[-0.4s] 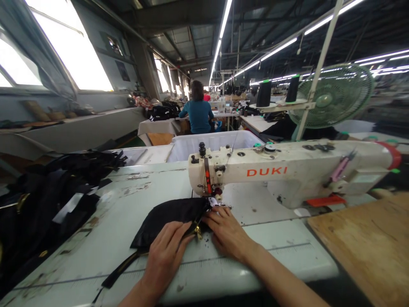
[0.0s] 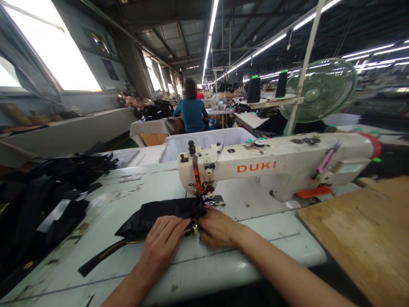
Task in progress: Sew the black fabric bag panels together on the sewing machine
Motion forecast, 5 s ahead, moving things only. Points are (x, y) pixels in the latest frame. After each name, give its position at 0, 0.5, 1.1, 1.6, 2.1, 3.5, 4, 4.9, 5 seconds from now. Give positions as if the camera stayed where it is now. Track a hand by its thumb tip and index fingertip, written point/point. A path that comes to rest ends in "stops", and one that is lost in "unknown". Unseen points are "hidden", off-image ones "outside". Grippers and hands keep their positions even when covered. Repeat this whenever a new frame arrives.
black fabric bag panel with gold zipper: (163, 217) (164, 221) (165, 222) (166, 216) (162, 213) (168, 214) (166, 203) (166, 211) (166, 211)
left hand: (184, 228)/(190, 221) (194, 239)/(190, 223) (195, 225)/(192, 218) (188, 210)/(187, 213) (191, 212)/(193, 209) (195, 233)/(191, 212) (179, 219)/(189, 220) (189, 211)/(194, 210) (191, 212)/(196, 211)
right hand: (202, 234)/(198, 231) (203, 241)/(197, 233) (199, 246)/(199, 228) (205, 219)/(204, 223) (200, 229)/(197, 227) (203, 212)/(198, 212) (203, 217)/(204, 220) (205, 230)/(196, 219) (204, 231)/(197, 221)

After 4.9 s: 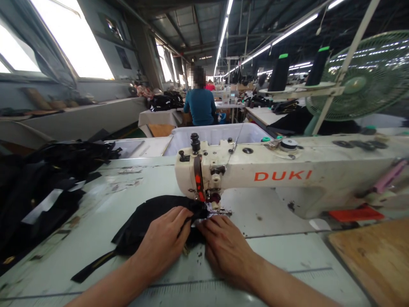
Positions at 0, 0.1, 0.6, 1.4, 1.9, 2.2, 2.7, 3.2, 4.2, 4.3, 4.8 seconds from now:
black fabric bag panel with gold zipper: (160, 218) (160, 218) (156, 221) (158, 221) (158, 218) (160, 212) stops
left hand: (188, 220)/(194, 219) (190, 222)/(196, 221) (196, 233)/(204, 232) (201, 236)/(206, 233) (202, 232)/(204, 228) (204, 224)/(205, 218) (188, 244)/(185, 222) (182, 236)/(183, 224) (184, 229)/(188, 222) (185, 228)/(188, 221) (181, 226)/(190, 225)
right hand: (206, 246)/(196, 230) (204, 247)/(197, 233) (205, 252)/(197, 233) (223, 235)/(205, 228) (224, 230)/(205, 218) (220, 226)/(205, 213) (208, 226)/(203, 219) (196, 216)/(194, 222) (201, 229)/(195, 223) (197, 232)/(194, 224) (204, 227)/(201, 216)

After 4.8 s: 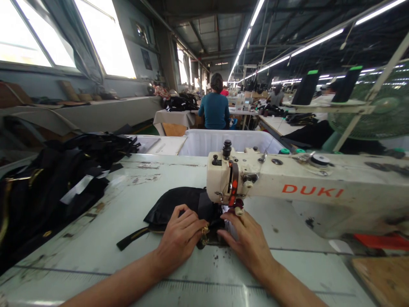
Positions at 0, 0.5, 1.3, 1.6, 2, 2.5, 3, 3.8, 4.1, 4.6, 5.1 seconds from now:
black fabric bag panel with gold zipper: (183, 207) (182, 208) (183, 217) (183, 216) (184, 221) (183, 219) (181, 219) stops
left hand: (202, 226)/(210, 226) (206, 230)/(212, 228) (211, 260)/(215, 244) (213, 247)/(214, 244) (210, 249)/(217, 246) (206, 249)/(215, 247) (204, 248)/(216, 247) (201, 249)/(215, 246) stops
right hand: (222, 230)/(220, 219) (218, 228)/(215, 227) (224, 240)/(216, 237) (228, 241)/(216, 236) (228, 240)/(216, 235) (231, 228)/(232, 231) (223, 225)/(226, 227) (216, 227)/(224, 233) (219, 227)/(225, 231) (220, 225)/(224, 225) (221, 225)/(226, 229)

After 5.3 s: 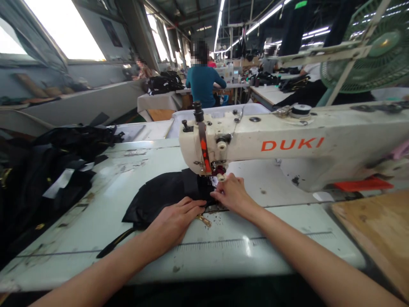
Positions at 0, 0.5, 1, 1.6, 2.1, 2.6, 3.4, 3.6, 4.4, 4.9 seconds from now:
left hand: (191, 218)/(207, 213) (190, 216)/(205, 214) (193, 217)/(201, 219) (187, 213)/(198, 208) (204, 204)/(206, 207) (206, 202)/(206, 204) (202, 209)/(208, 205) (206, 203)/(206, 206) (207, 205)/(205, 205) (194, 203)/(208, 201)
right hand: (212, 192)/(217, 198) (213, 196)/(217, 200) (222, 205)/(209, 203) (224, 209)/(208, 206) (220, 210)/(207, 207) (221, 211)/(207, 208) (220, 210)/(209, 208) (220, 210)/(209, 208) (223, 210)/(211, 207) (221, 209)/(208, 204)

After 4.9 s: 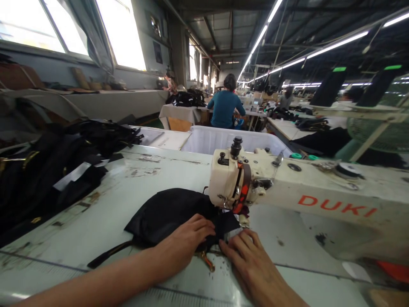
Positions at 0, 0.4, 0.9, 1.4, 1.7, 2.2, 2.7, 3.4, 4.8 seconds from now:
left hand: (203, 238)/(219, 239) (206, 237)/(217, 236) (214, 235)/(210, 241) (216, 236)/(215, 238) (217, 235)/(215, 240) (208, 234)/(220, 243) (212, 244)/(220, 247) stops
right hand: (233, 254)/(218, 244) (234, 255)/(218, 243) (232, 256)/(218, 243) (230, 255)/(220, 249) (231, 255)/(218, 245) (232, 255)/(219, 244) (242, 259)/(223, 251) (229, 233)/(224, 234) (236, 243)/(221, 225)

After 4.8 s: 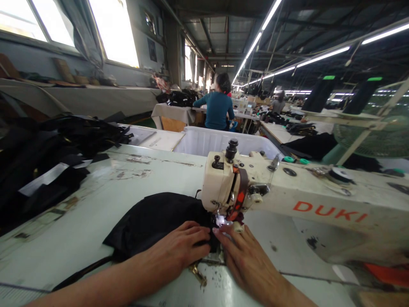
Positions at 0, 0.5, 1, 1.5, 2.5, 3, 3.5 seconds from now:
black fabric bag panel with gold zipper: (160, 222) (160, 223) (158, 221) (162, 211) (167, 214) (164, 214) (169, 205)
left hand: (202, 251)/(213, 258) (203, 250)/(219, 248) (202, 248)/(214, 249) (199, 237)/(214, 241) (200, 236)/(214, 238) (202, 240)/(214, 240) (201, 232)/(213, 233)
right hand: (229, 250)/(214, 232) (229, 250)/(213, 234) (230, 251)/(210, 235) (226, 244)/(213, 227) (231, 246)/(219, 235) (229, 250)/(212, 240) (231, 247)/(214, 234)

